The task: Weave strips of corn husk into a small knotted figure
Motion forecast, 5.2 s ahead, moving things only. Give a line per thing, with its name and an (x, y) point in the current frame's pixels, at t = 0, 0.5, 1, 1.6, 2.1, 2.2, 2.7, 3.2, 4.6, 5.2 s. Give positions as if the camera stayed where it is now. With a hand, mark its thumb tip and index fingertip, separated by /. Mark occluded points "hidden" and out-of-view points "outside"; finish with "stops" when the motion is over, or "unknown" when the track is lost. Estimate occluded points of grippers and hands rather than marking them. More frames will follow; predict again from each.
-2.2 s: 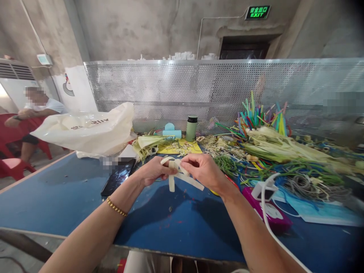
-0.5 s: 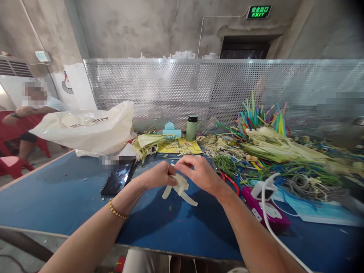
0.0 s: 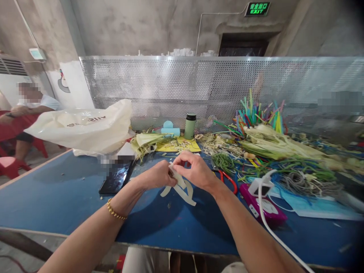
pale woven corn husk strips: (175, 177) (180, 178) (177, 167) (179, 168) (177, 166) (177, 167) (179, 170) (178, 170) (172, 154) (175, 152)
left hand: (173, 183)/(166, 178) (180, 185)/(170, 182) (183, 173)/(179, 175) (184, 173)/(180, 176) (183, 171)/(173, 176) (184, 173)/(174, 178) (184, 175)/(181, 179) (186, 173)/(181, 176) (173, 150)/(171, 148) (175, 152)/(175, 150)
right hand: (175, 167)/(174, 170) (179, 154)/(177, 155) (183, 160)/(180, 165) (190, 149)/(191, 144) (178, 160)/(177, 164) (178, 161)/(178, 166) (179, 164)/(180, 167) (176, 163)/(174, 166) (173, 163)/(180, 174) (184, 150)/(187, 162)

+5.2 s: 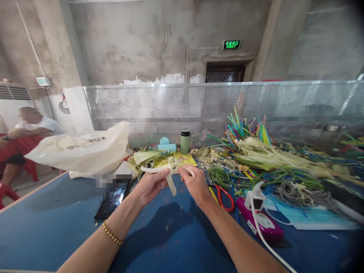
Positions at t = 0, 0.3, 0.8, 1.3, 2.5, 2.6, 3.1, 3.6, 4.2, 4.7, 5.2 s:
pale woven corn husk strips: (171, 170) (169, 172) (175, 177) (175, 181) (171, 176) (171, 174) (172, 177) (173, 182) (175, 179) (173, 184) (174, 182)
left hand: (170, 169)/(171, 168) (171, 170)/(173, 170) (175, 177)/(177, 176) (177, 181)/(170, 189) (172, 173)/(171, 179) (172, 173)/(170, 177) (172, 171)/(168, 176) (172, 173)/(167, 176) (163, 172)/(161, 170) (176, 180)/(173, 189) (176, 183)/(168, 189)
right hand: (178, 167)/(182, 178) (179, 166)/(175, 176) (178, 166)/(182, 174) (178, 167)/(181, 174) (172, 181)/(174, 183) (172, 178)/(172, 179) (172, 174)/(172, 177) (173, 178)/(175, 179) (177, 180)/(177, 179) (171, 182)/(173, 182) (174, 177)/(178, 180)

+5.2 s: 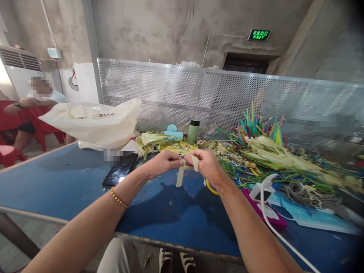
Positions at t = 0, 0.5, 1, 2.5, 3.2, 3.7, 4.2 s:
pale woven corn husk strips: (184, 163) (180, 161) (179, 156) (182, 155) (184, 160) (182, 159) (183, 164)
left hand: (187, 163)/(178, 169) (183, 158)/(176, 165) (184, 158)/(181, 161) (187, 158)/(185, 161) (186, 158)/(183, 168) (189, 166)/(183, 165) (187, 169)/(186, 171)
right hand: (185, 158)/(188, 162) (199, 144)/(201, 145) (180, 157)/(183, 161) (189, 147)/(188, 153) (188, 155)/(183, 153) (188, 158)/(185, 161) (185, 158)/(184, 162)

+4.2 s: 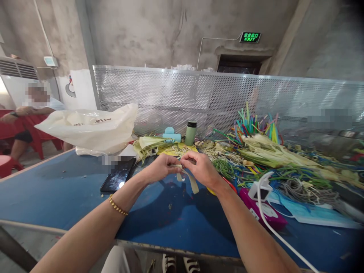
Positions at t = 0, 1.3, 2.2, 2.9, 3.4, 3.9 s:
pale woven corn husk strips: (180, 166) (172, 158) (175, 159) (175, 154) (178, 157) (178, 158)
left hand: (184, 171)/(183, 173) (178, 155)/(176, 157) (180, 156)/(178, 163) (178, 153)/(177, 160) (181, 159)/(178, 162) (181, 160)/(179, 161)
right hand: (182, 160)/(182, 164) (175, 163)/(175, 172) (177, 163)/(180, 172) (186, 151)/(184, 155) (181, 158)/(182, 162) (180, 156)/(183, 161)

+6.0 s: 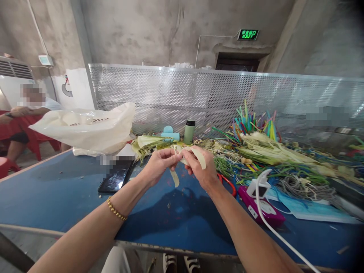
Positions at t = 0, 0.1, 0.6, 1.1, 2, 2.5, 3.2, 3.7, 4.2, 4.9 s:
pale woven corn husk strips: (180, 155) (180, 155) (182, 157) (182, 164) (181, 167) (183, 163) (176, 156) stops
left hand: (182, 155)/(178, 164) (182, 155)/(177, 165) (183, 158)/(178, 168) (182, 164)/(181, 167) (184, 169)/(182, 172) (182, 163)/(182, 165) (178, 155)/(176, 155) (178, 156)/(178, 159) (177, 154)/(175, 160) (181, 156)/(178, 161)
right hand: (183, 151)/(183, 157) (183, 151)/(185, 158) (184, 153)/(187, 161) (196, 148)/(190, 138) (180, 158)/(179, 163) (186, 150)/(184, 149) (178, 160)/(179, 164) (178, 161)/(179, 168) (176, 163)/(177, 169) (180, 154)/(180, 155)

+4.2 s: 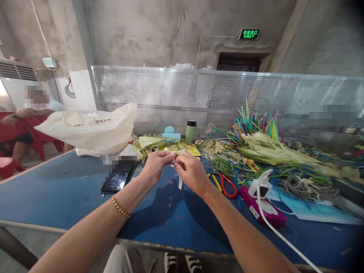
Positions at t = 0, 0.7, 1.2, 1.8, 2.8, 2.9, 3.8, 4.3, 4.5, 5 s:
left hand: (178, 154)/(176, 160) (182, 156)/(179, 161) (182, 157)/(180, 162) (179, 152)/(178, 158) (181, 157)/(180, 161) (181, 158)/(181, 162) (183, 160)/(178, 165) (185, 165)/(184, 168) stops
right hand: (177, 163)/(178, 169) (181, 154)/(181, 156) (180, 155)/(181, 157) (180, 155)/(180, 157) (189, 149)/(183, 146) (185, 154)/(178, 151) (182, 157)/(181, 161) (181, 154)/(180, 160) (179, 157)/(180, 162) (180, 155)/(182, 161)

